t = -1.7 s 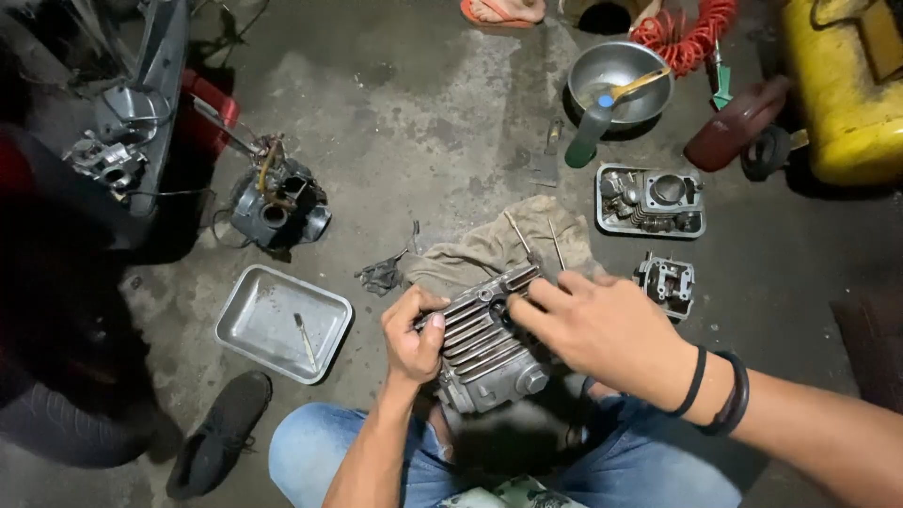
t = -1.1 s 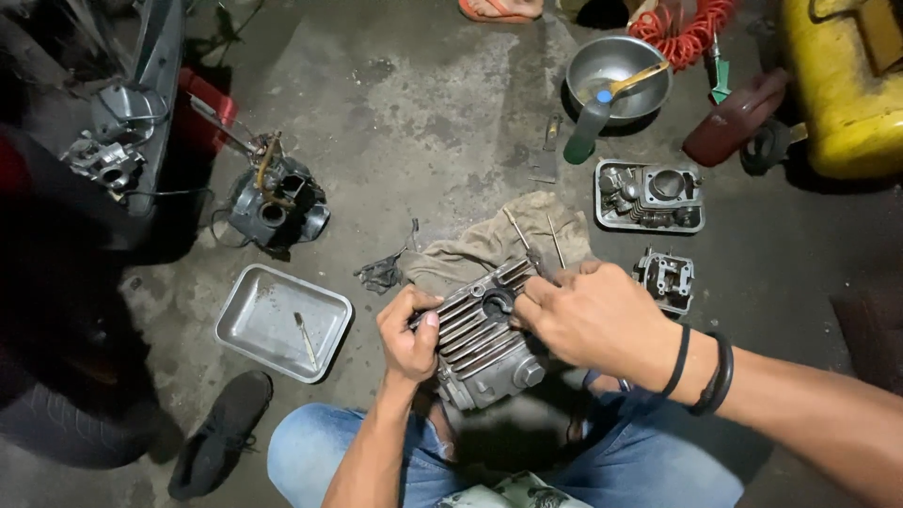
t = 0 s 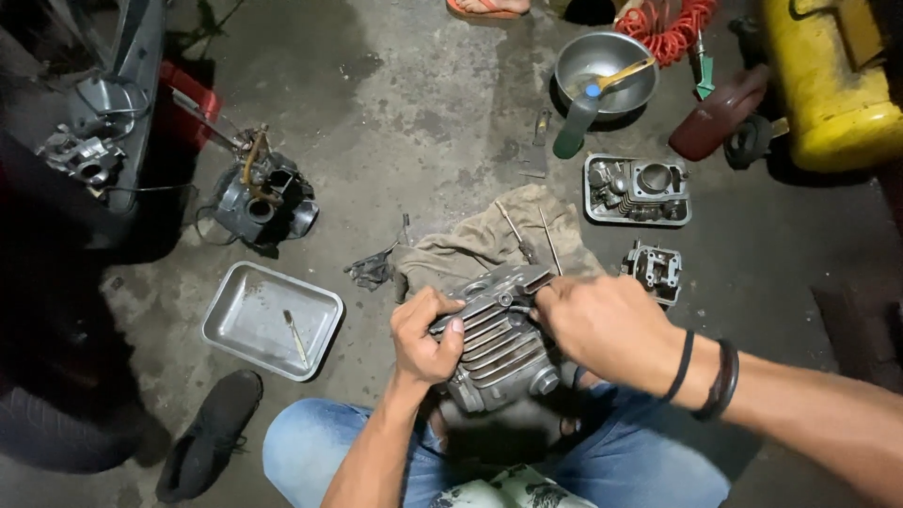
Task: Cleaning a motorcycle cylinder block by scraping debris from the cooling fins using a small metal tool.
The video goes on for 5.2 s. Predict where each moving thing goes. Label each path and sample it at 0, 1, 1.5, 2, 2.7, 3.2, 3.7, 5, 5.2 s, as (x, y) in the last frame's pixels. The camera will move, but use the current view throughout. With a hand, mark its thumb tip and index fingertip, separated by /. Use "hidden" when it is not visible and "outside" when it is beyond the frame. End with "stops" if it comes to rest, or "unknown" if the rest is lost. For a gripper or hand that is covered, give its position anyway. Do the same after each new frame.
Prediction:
finned metal cylinder block: (497, 343) (498, 330) (510, 325) (510, 315) (503, 304) (506, 305) stops
small metal scraping tool: (525, 309) (522, 291) (541, 282) (565, 250) (574, 219) (570, 229) (567, 232) (563, 245) (571, 252)
left hand: (460, 321)/(466, 310) (465, 300)/(468, 297) (479, 298)/(477, 294) (481, 267)/(475, 271) (469, 252)/(464, 260) (464, 255)/(461, 264) (464, 255)/(463, 263) (467, 256)/(466, 256) (470, 256)/(486, 226)
right hand: (555, 313)/(562, 313) (543, 286)/(560, 292) (546, 264)/(594, 295) (576, 253)/(591, 251) (605, 232)/(596, 217) (602, 233)/(594, 225) (597, 237)/(590, 231) (593, 260)/(582, 250) (599, 269)/(587, 255)

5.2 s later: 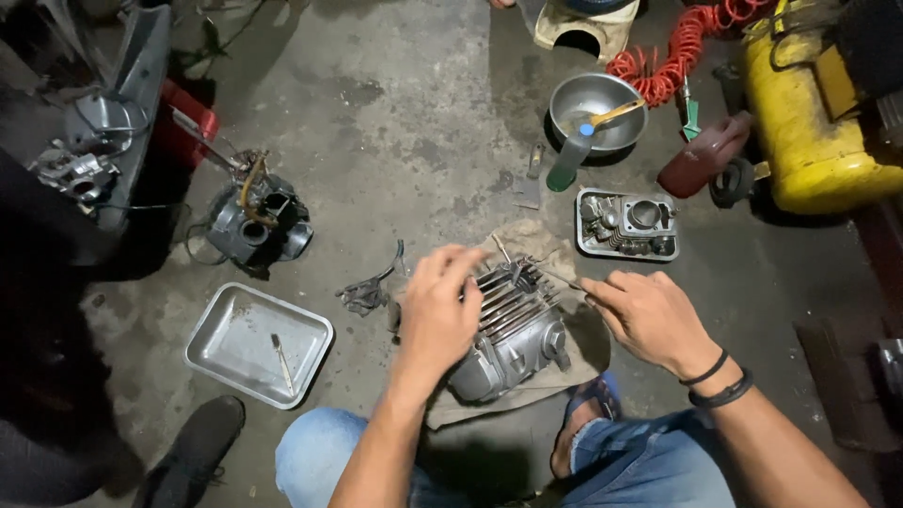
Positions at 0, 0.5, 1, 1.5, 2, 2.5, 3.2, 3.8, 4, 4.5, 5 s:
small metal scraping tool: (567, 282) (586, 296) (559, 267) (554, 272) (548, 273) (548, 280) (545, 276) (532, 281) stops
left hand: (472, 282)/(489, 253) (530, 284)/(529, 249) (535, 277)/(534, 274) (525, 270)/(528, 250) (518, 262)/(510, 244) (515, 262)/(508, 248) (506, 269)/(503, 253) stops
right hand: (593, 301)/(582, 286) (609, 318)/(601, 303) (560, 271)/(571, 269) (558, 279)/(561, 266) (576, 282)/(566, 262) (564, 282)/(568, 278) (591, 230)/(584, 244) (547, 289)/(546, 272) (545, 284)/(543, 272) (538, 279)/(562, 281) (553, 283)/(544, 268)

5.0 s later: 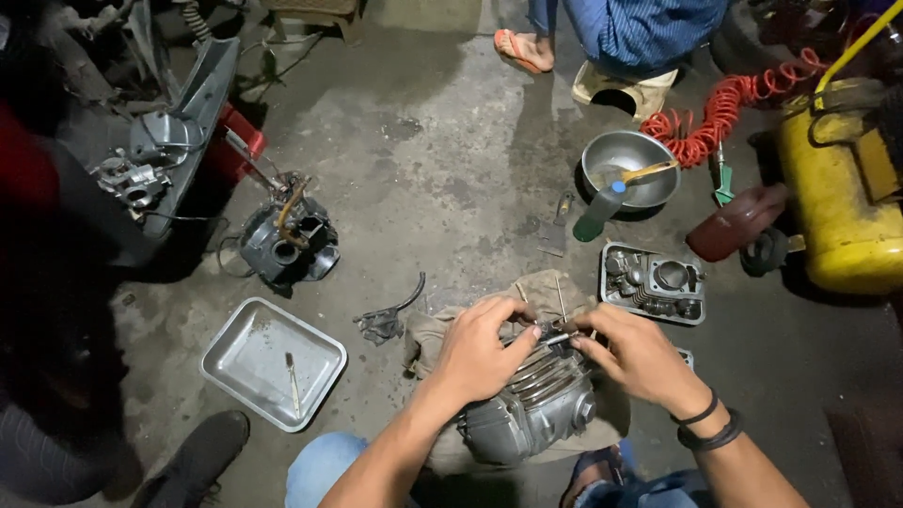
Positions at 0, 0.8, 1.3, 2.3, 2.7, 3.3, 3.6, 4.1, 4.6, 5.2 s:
right hand: (580, 345)/(573, 328) (584, 330)/(617, 355) (605, 334)/(602, 335) (581, 352)/(577, 343) (596, 360)/(592, 343) (580, 329)/(609, 358) (587, 362)/(580, 337) (571, 347)/(592, 348) (584, 352)/(582, 332) (577, 341)/(601, 351)

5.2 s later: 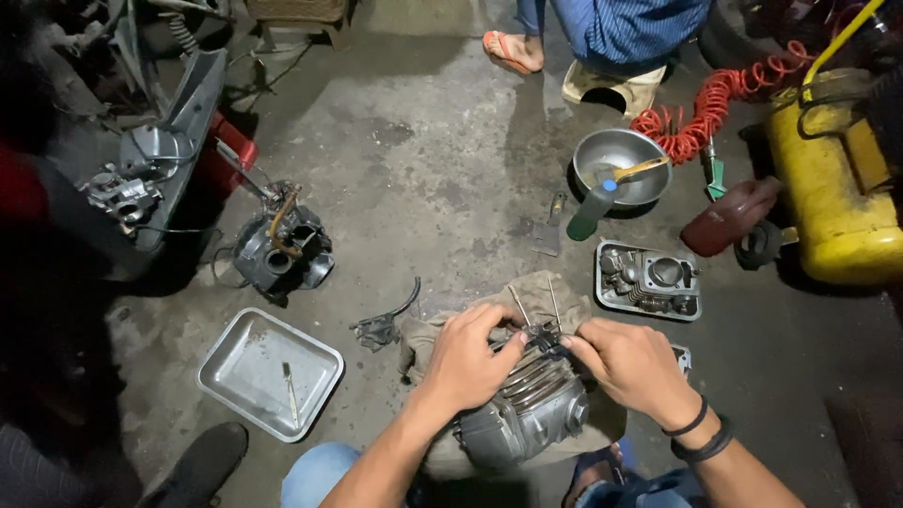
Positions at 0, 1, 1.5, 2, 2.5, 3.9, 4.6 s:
right hand: (572, 343)/(596, 352) (561, 341)/(578, 346) (568, 360)/(568, 334) (574, 359)/(570, 343) (575, 354)/(577, 338) (572, 342)/(592, 356) (578, 343)/(588, 340)

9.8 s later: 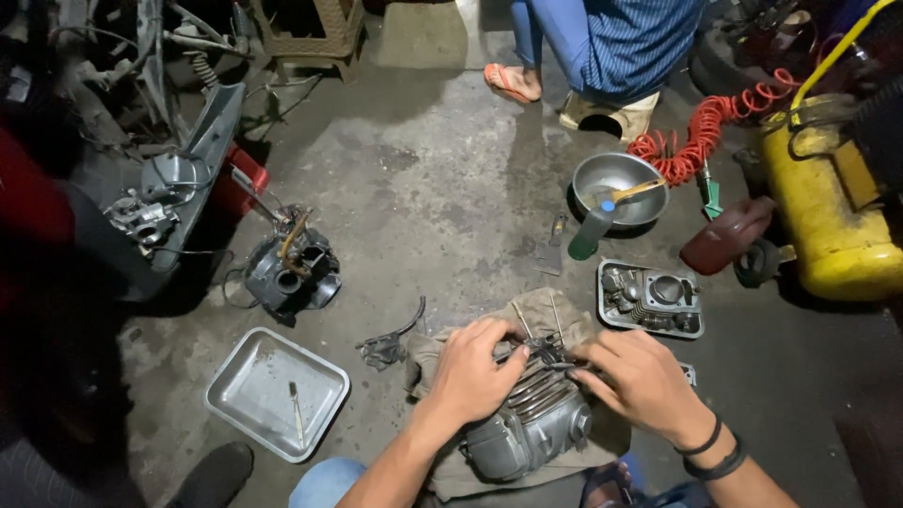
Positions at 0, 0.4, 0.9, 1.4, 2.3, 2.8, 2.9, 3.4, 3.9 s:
right hand: (576, 374)/(573, 353) (587, 379)/(572, 353) (584, 384)/(573, 361) (575, 352)/(588, 359) (579, 364)/(581, 350) (571, 368)/(570, 339) (578, 375)/(576, 347) (571, 364)/(591, 369) (578, 380)/(580, 361)

